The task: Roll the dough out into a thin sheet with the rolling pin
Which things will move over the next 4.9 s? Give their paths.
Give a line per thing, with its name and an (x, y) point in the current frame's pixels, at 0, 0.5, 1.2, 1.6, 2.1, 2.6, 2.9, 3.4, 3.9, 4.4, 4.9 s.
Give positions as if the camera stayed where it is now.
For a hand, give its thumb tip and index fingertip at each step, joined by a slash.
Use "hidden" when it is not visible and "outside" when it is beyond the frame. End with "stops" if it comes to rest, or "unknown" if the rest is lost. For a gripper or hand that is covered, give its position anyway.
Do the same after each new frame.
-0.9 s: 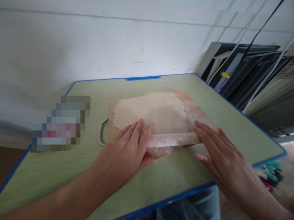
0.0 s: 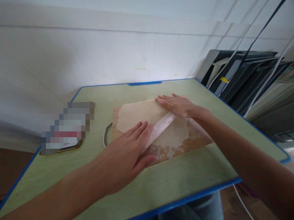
wooden rolling pin: (157, 130) (164, 131) (170, 139) (156, 120) (159, 122) (166, 126) (175, 133) (183, 136) (157, 128) (160, 131) (169, 136)
left hand: (158, 156)/(153, 128) (162, 166)/(162, 134) (142, 165)/(168, 149) (137, 131)/(147, 118) (144, 141)/(153, 125) (149, 149)/(163, 133) (154, 165)/(171, 148) (161, 191)/(180, 170) (158, 174)/(170, 157) (164, 184)/(174, 167) (167, 194)/(179, 180)
right hand: (158, 102)/(154, 99) (169, 110)/(164, 100) (189, 128)/(181, 110) (171, 99)/(168, 92) (167, 101)/(163, 96) (181, 106)/(174, 101) (191, 114)/(182, 103) (195, 119)/(187, 104) (141, 93)/(138, 91) (143, 104)/(139, 99) (164, 108)/(156, 101)

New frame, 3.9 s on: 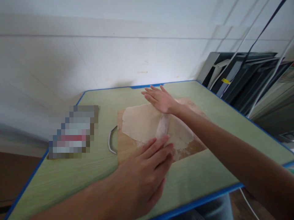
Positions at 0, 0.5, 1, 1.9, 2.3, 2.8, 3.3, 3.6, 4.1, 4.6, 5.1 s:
wooden rolling pin: (162, 130) (165, 133) (174, 138) (185, 138) (163, 128) (159, 132) (180, 138) (188, 141) (176, 126) (176, 124) (192, 129)
left hand: (166, 177)/(176, 159) (173, 187)/(182, 170) (176, 197)/(187, 183) (181, 197)/(188, 179) (149, 162)/(175, 159) (151, 162)/(172, 134) (159, 192)/(190, 154) (164, 196)/(199, 162) (164, 141)/(190, 127) (188, 145)/(180, 114) (217, 174)/(194, 125)
right hand: (145, 96)/(142, 94) (147, 106)/(143, 102) (167, 110)/(159, 103) (196, 116)/(185, 106) (167, 101)/(159, 97) (152, 110)/(144, 105) (183, 125)/(170, 115) (203, 137)/(188, 120) (193, 109)/(183, 109) (192, 104)/(184, 105) (208, 117)/(197, 112)

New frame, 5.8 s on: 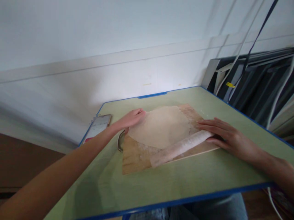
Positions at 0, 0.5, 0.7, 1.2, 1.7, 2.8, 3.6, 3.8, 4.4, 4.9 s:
wooden rolling pin: (185, 145) (186, 147) (186, 148) (195, 136) hidden (218, 103) (162, 117) (162, 116) (159, 121) (146, 122)
sheet of dough: (160, 127) (159, 128) (159, 127) (160, 125) (162, 120) (169, 138) (170, 142) stops
left hand: (146, 113)/(146, 115) (155, 110)/(149, 112) (154, 111)/(150, 111) (159, 106)/(156, 109) (194, 86)/(183, 87) (161, 131)/(162, 118) (151, 112)/(153, 114) (154, 111)/(156, 111) (156, 128)/(157, 116) (147, 124)/(147, 114)
right hand: (206, 140)/(197, 128) (207, 142)/(200, 131) (207, 142)/(201, 132) (215, 135)/(218, 129) unknown

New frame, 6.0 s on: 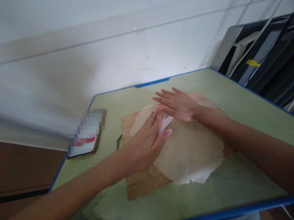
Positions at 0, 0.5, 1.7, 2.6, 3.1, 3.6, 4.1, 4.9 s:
wooden rolling pin: (161, 127) (165, 128) (156, 127) (157, 127) (159, 130) (159, 128) (157, 129) (155, 128)
left hand: (170, 130)/(163, 113) (177, 139)/(168, 115) (172, 131)/(161, 114) (171, 133)/(157, 112) (176, 137)/(159, 114) (177, 142)/(162, 112) (172, 131)/(161, 115) (170, 129)/(158, 112)
right hand: (155, 109)/(152, 99) (158, 108)/(153, 100) (155, 105)/(153, 97) (151, 105)/(147, 98) (154, 106)/(151, 99) (156, 105)/(152, 99) (151, 105)/(149, 97) (150, 104)/(149, 97)

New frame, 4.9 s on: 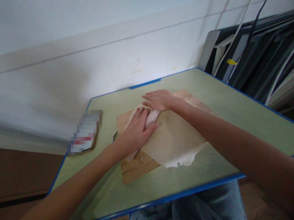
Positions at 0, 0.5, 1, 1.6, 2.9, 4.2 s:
wooden rolling pin: (147, 124) (161, 122) (148, 124) (157, 124) (163, 117) (185, 117)
left hand: (159, 124)/(150, 110) (175, 134)/(163, 111) (154, 119)/(145, 110) (169, 126)/(157, 109) (151, 119)/(149, 108) (176, 93)/(168, 88)
right hand: (143, 103)/(142, 97) (155, 103)/(152, 97) (142, 103)/(142, 101) (151, 103)/(147, 100) (176, 120)/(175, 111) (191, 135)/(194, 115)

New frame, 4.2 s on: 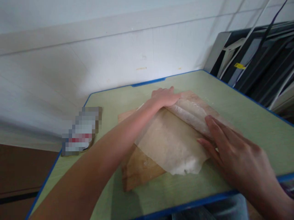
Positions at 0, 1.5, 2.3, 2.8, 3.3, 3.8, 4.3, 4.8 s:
wooden rolling pin: (191, 120) (191, 117) (188, 118) (182, 123) (186, 121) (181, 122) stops
left hand: (182, 93)/(173, 88) (181, 94)/(173, 91) (183, 93)/(173, 87) (180, 95)/(174, 87) (186, 92)/(177, 88) (185, 91)/(176, 89) (185, 88)/(175, 86) (184, 90)/(173, 90)
right hand: (200, 140)/(203, 119) (198, 135)/(204, 116) (195, 140)/(201, 119) (177, 153)/(190, 126) (186, 147)/(194, 122) (174, 150)/(186, 125) (182, 146)/(190, 121) (180, 146)/(188, 122)

